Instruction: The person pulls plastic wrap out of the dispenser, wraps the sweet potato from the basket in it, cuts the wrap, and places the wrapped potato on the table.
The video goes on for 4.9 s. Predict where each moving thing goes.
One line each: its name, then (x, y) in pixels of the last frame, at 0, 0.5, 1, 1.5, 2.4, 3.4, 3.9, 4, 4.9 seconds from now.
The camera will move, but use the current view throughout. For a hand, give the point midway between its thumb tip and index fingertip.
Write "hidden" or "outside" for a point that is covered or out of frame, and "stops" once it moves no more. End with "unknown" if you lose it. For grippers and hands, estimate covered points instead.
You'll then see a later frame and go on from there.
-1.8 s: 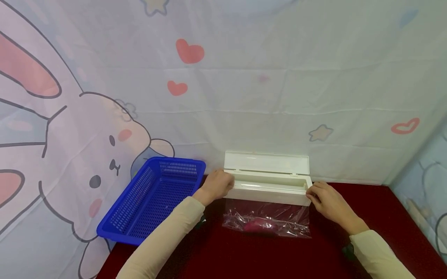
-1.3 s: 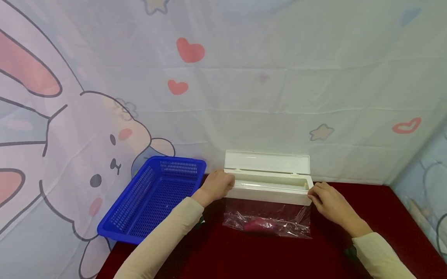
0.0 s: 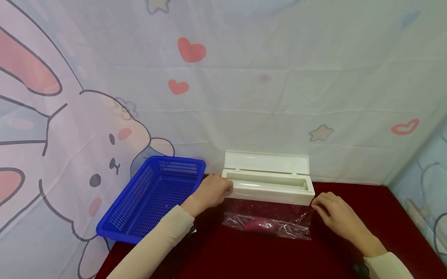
clear plastic wrap sheet: (267, 217) (268, 218) (267, 220) (267, 223) stops
left hand: (225, 189) (226, 193) (225, 198) (225, 202) (223, 214) (225, 221) stops
right hand: (305, 202) (305, 208) (306, 217) (306, 223) (304, 236) (301, 239) (300, 237) stops

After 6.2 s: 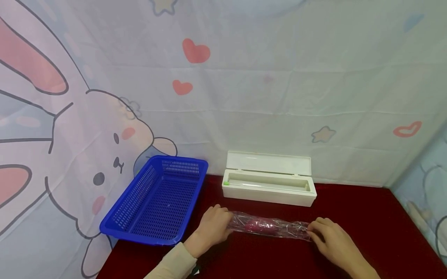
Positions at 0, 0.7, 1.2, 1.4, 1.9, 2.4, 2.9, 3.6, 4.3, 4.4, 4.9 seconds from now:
left hand: (229, 220) (239, 219) (244, 217) (246, 217) (249, 217) (249, 217) (246, 216) (245, 222) (241, 228) stops
right hand: (300, 228) (289, 224) (281, 222) (277, 222) (272, 221) (271, 221) (272, 222) (273, 222) (273, 228) stops

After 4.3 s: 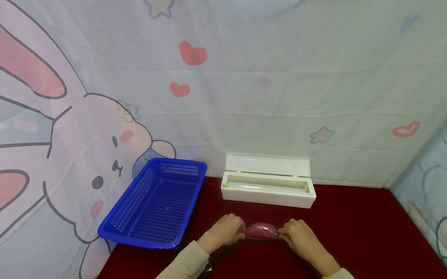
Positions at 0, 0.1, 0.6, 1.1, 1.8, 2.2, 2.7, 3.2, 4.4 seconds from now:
left hand: (241, 230) (241, 231) (239, 232) (238, 232) (239, 230) (240, 227) (240, 225) (241, 225) (245, 201)
right hand: (273, 229) (273, 230) (272, 229) (272, 228) (273, 232) (274, 229) (275, 227) (276, 228) (287, 204)

